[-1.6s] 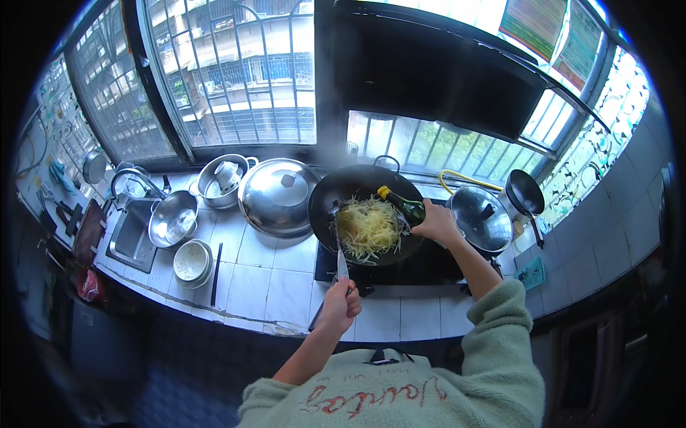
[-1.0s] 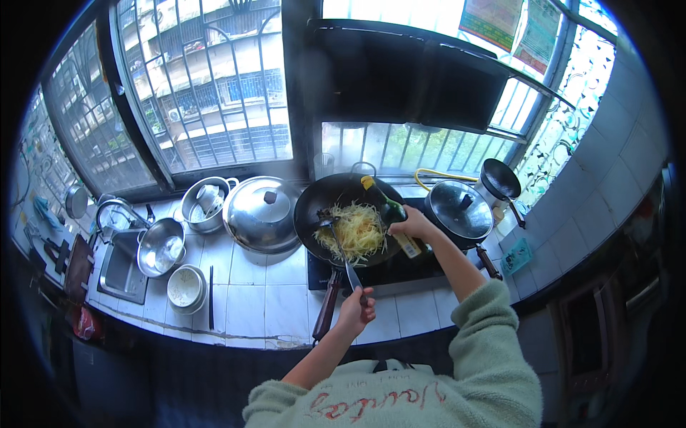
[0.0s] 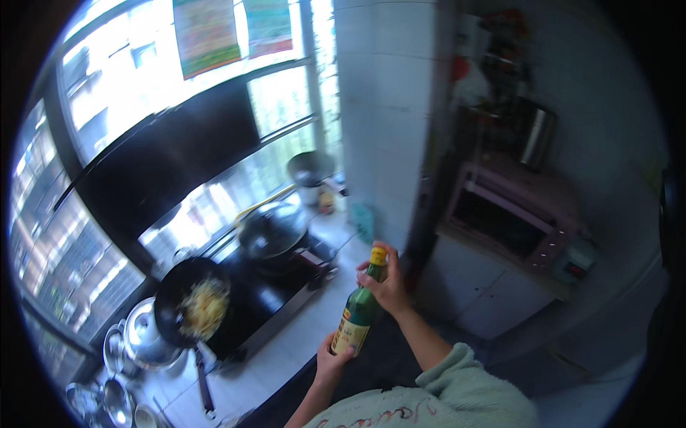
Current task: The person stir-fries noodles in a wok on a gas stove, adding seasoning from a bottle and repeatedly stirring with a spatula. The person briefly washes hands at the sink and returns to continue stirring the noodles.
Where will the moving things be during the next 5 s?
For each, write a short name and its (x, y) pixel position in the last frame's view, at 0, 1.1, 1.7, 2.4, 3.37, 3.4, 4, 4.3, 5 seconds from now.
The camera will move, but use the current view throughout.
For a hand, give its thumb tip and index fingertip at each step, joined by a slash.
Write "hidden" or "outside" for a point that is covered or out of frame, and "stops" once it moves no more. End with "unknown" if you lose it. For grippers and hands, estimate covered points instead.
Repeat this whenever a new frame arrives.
green glass bottle with yellow cap: (360, 305) (527, 127) (481, 31) (483, 37) hidden hidden hidden hidden hidden
metal spatula: (200, 340) hidden hidden hidden hidden hidden (206, 343) (200, 320) (234, 284)
left hand: (350, 347)/(344, 331) (471, 182)/(462, 156) (457, 153)/(451, 136) (464, 221)/(466, 213) (404, 395)/(401, 387) (392, 405)/(389, 398) outside (218, 422)/(223, 415) (217, 386)/(227, 380)
right hand: (359, 277)/(374, 246) (507, 133)/(511, 128) (478, 37)/(489, 31) (485, 81)/(480, 84) (392, 274)/(362, 295) (369, 297)/(343, 315) (221, 364)/(222, 349) (217, 339)/(209, 326) (234, 264)/(237, 254)

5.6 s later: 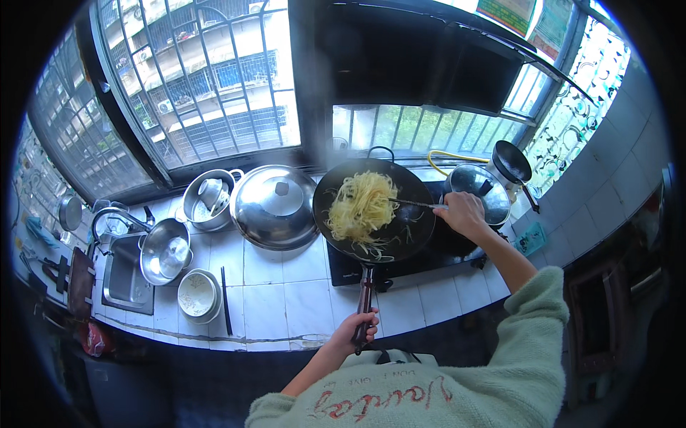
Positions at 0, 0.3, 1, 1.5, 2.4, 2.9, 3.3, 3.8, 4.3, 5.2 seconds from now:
metal spatula: (412, 203) (407, 194) (390, 196) (393, 191) (401, 223) (413, 215) (429, 204) (428, 217) (419, 191) (422, 203)
pile of yellow noodles: (362, 208) (363, 220) (359, 220) (358, 224) (360, 217) (362, 213) (364, 213) (359, 212) (358, 212) (358, 223)
left hand: (369, 314)/(375, 312) (372, 314)/(376, 311) (370, 316)/(375, 312) (365, 315)/(370, 312) (365, 314)/(368, 311) (358, 315)/(361, 311) (363, 316)/(365, 311) (374, 316)/(377, 312) (357, 315)/(360, 312) (356, 313)/(361, 309)
right hand: (437, 209)/(450, 209) (435, 197)/(435, 198) (416, 207)/(421, 204) (411, 205)/(411, 203) (428, 226)/(432, 226) (439, 213)/(444, 209) (452, 200)/(454, 196) (456, 211)/(458, 208) (443, 192)/(445, 191) (446, 196)/(450, 197)

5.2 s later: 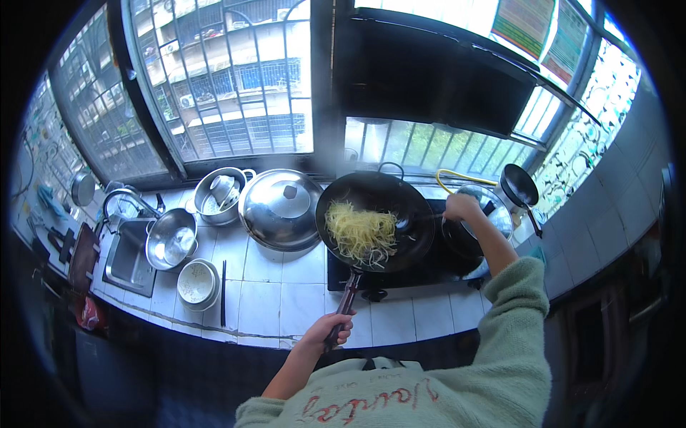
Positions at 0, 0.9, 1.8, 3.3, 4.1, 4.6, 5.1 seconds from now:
metal spatula: (423, 218) (403, 206) (404, 214) (413, 219) (413, 198) (391, 225) (412, 198)
pile of yellow noodles: (360, 232) (357, 235) (361, 242) (356, 217) (356, 225) (351, 219) (355, 226)
left hand: (346, 317)/(352, 314) (352, 317)/(357, 314) (325, 308)/(338, 307) (339, 313)/(350, 312) (352, 317)/(360, 315) stops
right hand: (447, 213)/(451, 214) (430, 207)/(430, 209) (447, 220)/(447, 221) (449, 226)/(449, 226) (438, 205)/(450, 202) (409, 233)/(421, 239) (436, 202)/(444, 203)

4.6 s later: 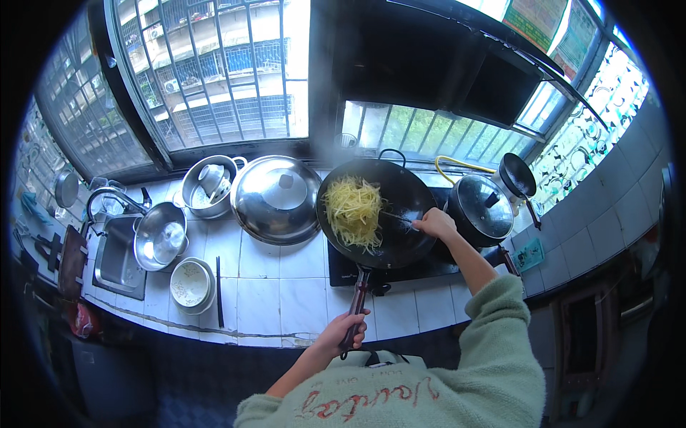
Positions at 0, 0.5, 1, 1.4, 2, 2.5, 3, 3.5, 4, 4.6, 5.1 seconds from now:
metal spatula: (394, 216) (421, 192) (393, 234) (422, 203) (425, 206) (397, 207) (391, 217) (440, 246) (412, 213) (405, 205) (417, 177)
pile of yellow noodles: (353, 210) (360, 220) (356, 215) (368, 205) (366, 215) (363, 225) (362, 227) (378, 230) (361, 208) (360, 210) (364, 225)
left hand: (360, 316)/(368, 313) (360, 316)/(368, 313) (361, 316)/(369, 313) (361, 317)/(369, 313) (363, 317)/(370, 314) (359, 316)/(367, 313) (355, 316)/(363, 312) (353, 316)/(361, 313) (343, 311)/(352, 305) (333, 306)/(344, 304) (325, 303)/(338, 301)
right hand: (414, 225)/(426, 230) (446, 196)/(454, 197) (410, 238)/(424, 244) (449, 210)/(461, 212) (448, 191)/(451, 188) (437, 223)/(435, 221) (404, 226)/(400, 220) (484, 265)/(474, 251) (452, 228)/(448, 225) (428, 220)/(434, 217) (435, 182)/(436, 182)

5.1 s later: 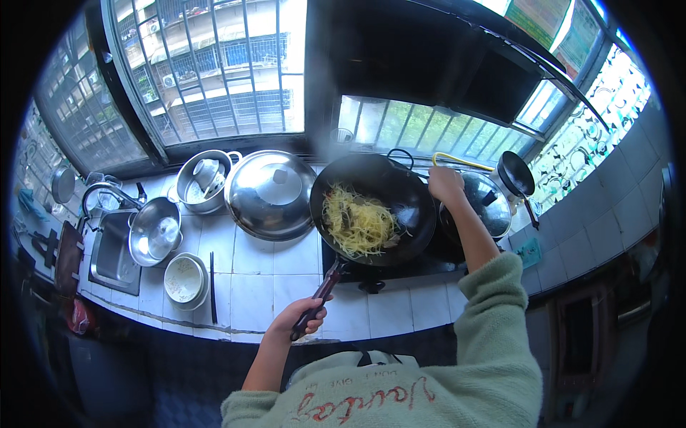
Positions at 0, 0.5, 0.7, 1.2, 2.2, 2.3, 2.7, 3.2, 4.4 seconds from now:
metal spatula: (413, 173) (400, 231) (438, 237) (419, 228) (401, 229) (401, 232) (401, 232) (401, 232) hidden
pile of yellow noodles: (359, 221) (374, 230) (375, 230) (369, 221) (362, 212) stops
left hand: (317, 300)/(331, 298) (315, 300)/(329, 298) (327, 306)/(340, 302) (358, 316)/(367, 310) (329, 315)/(346, 315) (324, 321)/(342, 321) (320, 356)/(329, 353) (257, 363)/(263, 359) (106, 304)/(112, 301)
right hand: (431, 179)/(433, 179) (446, 230)/(439, 224) (484, 242)/(473, 233) (446, 236)/(447, 236) (418, 253)/(421, 244) (424, 259)/(427, 254) (402, 289)/(405, 289) (389, 302)/(391, 303) (141, 198)/(150, 188)

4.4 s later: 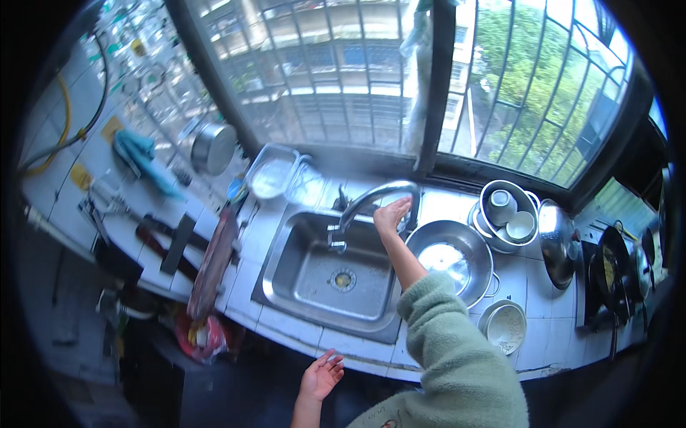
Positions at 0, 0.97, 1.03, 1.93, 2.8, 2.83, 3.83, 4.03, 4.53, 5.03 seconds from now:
chrome faucet lever: (405, 214) (427, 201) (423, 200) (422, 203) (423, 196) (421, 197) (407, 211) (407, 211) (407, 211) hidden
left hand: (321, 356)/(332, 348) (369, 256)/(376, 259) (368, 258)/(374, 260) (350, 256)/(356, 255) (315, 267)/(316, 265) (313, 266)/(314, 266) (313, 288)/(310, 280) (292, 289)/(295, 287) (343, 358)/(352, 351) outside
right hand: (390, 207)/(408, 197) (409, 210)/(427, 202) (396, 220)/(411, 208) (348, 260)/(355, 261) (407, 209)/(415, 201) (403, 212)/(409, 206) (327, 293)/(329, 280) (322, 296)/(324, 291) (390, 383)/(397, 381) outside

